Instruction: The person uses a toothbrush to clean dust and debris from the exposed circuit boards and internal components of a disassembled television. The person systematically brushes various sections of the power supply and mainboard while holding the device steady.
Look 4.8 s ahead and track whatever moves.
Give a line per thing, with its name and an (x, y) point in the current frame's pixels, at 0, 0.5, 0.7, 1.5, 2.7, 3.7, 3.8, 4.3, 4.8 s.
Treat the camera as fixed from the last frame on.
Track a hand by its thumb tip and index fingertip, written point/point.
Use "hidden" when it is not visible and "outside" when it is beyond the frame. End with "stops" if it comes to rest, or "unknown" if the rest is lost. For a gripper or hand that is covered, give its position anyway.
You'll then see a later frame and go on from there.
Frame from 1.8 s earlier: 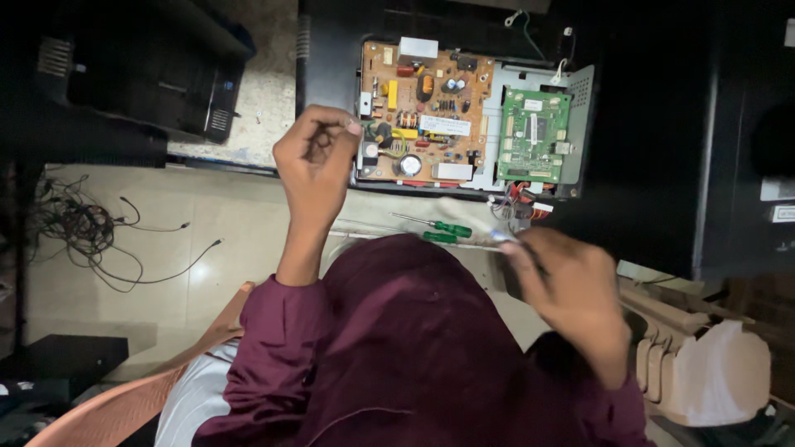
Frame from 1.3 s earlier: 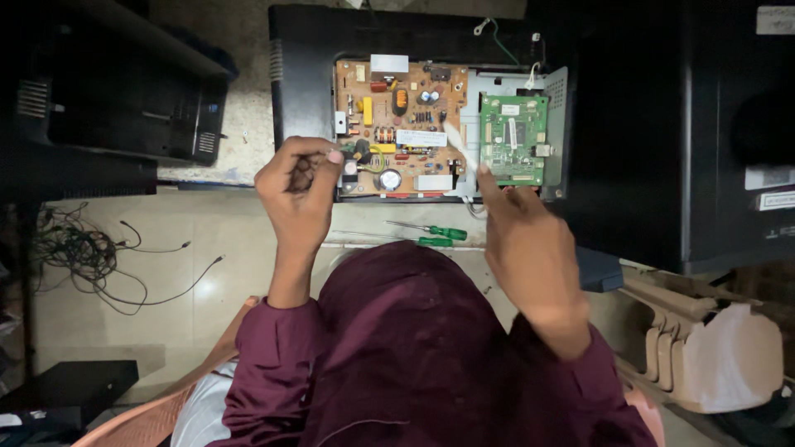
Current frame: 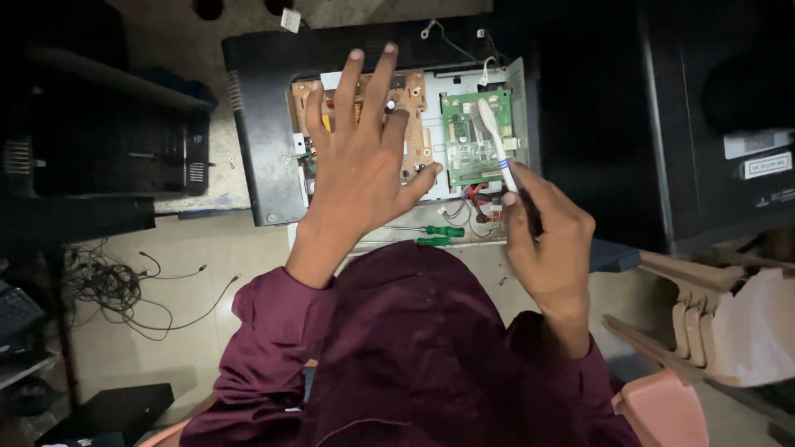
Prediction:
white and blue toothbrush: (503, 161) (479, 164) (459, 147) (466, 115) hidden hidden hidden (464, 226) (464, 228)
left hand: (434, 168)/(396, 119) (430, 168)/(394, 127) (431, 164)/(398, 123) (428, 164)/(397, 139) (428, 165)/(398, 146) (425, 163)/(397, 143) stops
right hand: (510, 194)/(514, 161) (493, 204)/(488, 164) (497, 182)/(476, 148) (509, 132)/(482, 109) (480, 240)/(479, 233) (476, 235)/(475, 217) (474, 235)/(471, 214) (477, 227)/(472, 203) (473, 215)/(479, 219)

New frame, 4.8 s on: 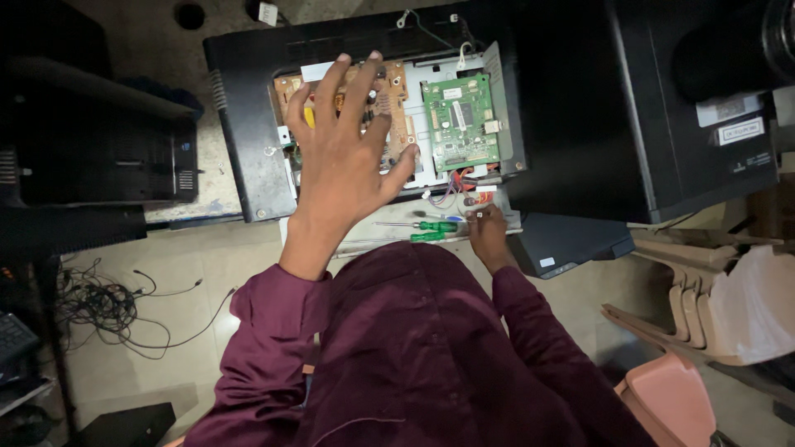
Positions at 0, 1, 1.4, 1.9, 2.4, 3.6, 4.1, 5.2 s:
white and blue toothbrush: (456, 220) (483, 164) (467, 185) (442, 151) (454, 204) (453, 121) (457, 136) (490, 123)
right hand: (464, 206)/(470, 210) (504, 210)/(499, 174) (492, 229)/(486, 194) (457, 205)/(452, 166) (477, 263)/(469, 222) (473, 174)/(465, 132) (480, 178)/(471, 144) (500, 165)/(496, 134)

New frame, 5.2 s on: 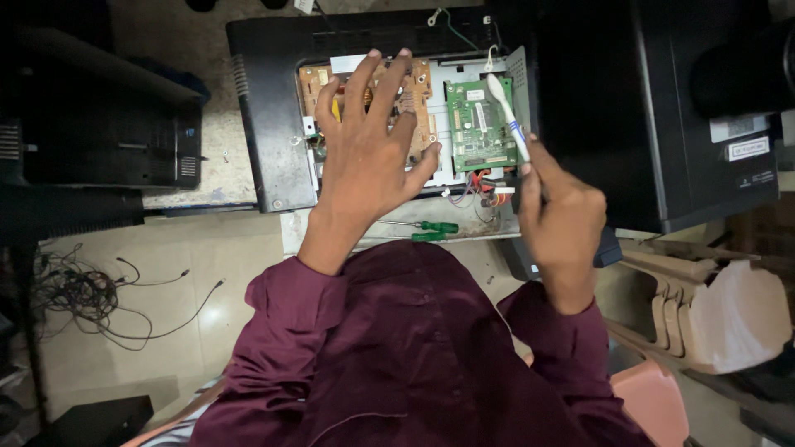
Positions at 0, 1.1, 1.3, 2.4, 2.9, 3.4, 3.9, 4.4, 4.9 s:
white and blue toothbrush: (513, 125) (518, 135) (507, 118) (516, 153) (504, 171) (500, 160) (494, 137) (502, 166) (482, 179)
right hand: (521, 168)/(517, 137) (525, 177)/(530, 139) (515, 172)/(520, 132) (533, 195)/(535, 157) (517, 217)/(521, 179) (515, 200)/(510, 166) (521, 175)/(515, 145) (520, 203)/(511, 172) (493, 222)/(496, 187)

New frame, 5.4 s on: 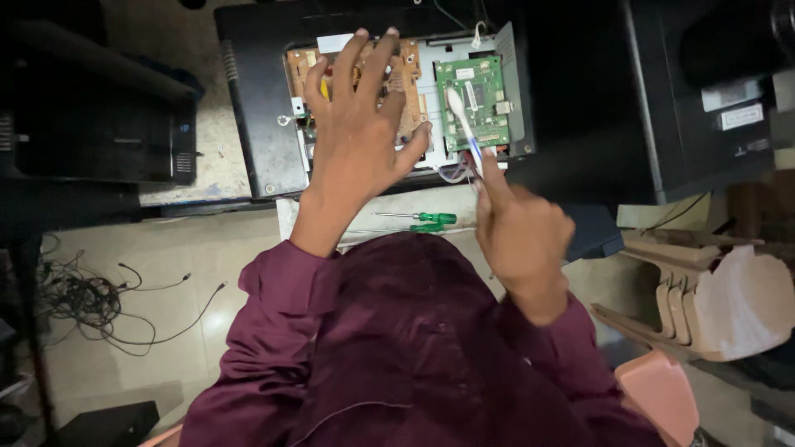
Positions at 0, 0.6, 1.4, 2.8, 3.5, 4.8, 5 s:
white and blue toothbrush: (472, 143) (503, 177) (488, 150) (496, 195) (531, 171) (526, 148) (516, 137)
bundle of red and purple wires with white connectors: (461, 166) (461, 166) (461, 166) (461, 166) (474, 158) stops
left hand: (422, 130)/(391, 106) (418, 128)/(391, 104) (416, 128)/(387, 109) (417, 130)/(389, 106) (483, 225)/(487, 195) (476, 218)/(488, 192) (477, 216)/(487, 195)
right hand: (481, 191)/(484, 152) (512, 220)/(517, 184) (500, 194)/(503, 160) (517, 231)/(517, 201) (543, 201)/(547, 178) (539, 182)/(543, 151) (529, 167)/(532, 141)

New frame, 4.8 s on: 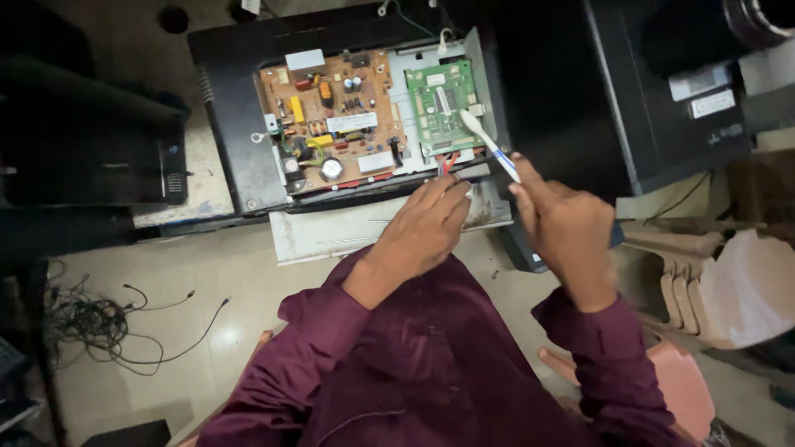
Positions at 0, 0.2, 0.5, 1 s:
white and blue toothbrush: (499, 154) (489, 143) (502, 163) (477, 156)
right hand: (515, 187)/(516, 156) (504, 173)/(504, 146) (518, 189)/(517, 166) (495, 186)/(496, 171)

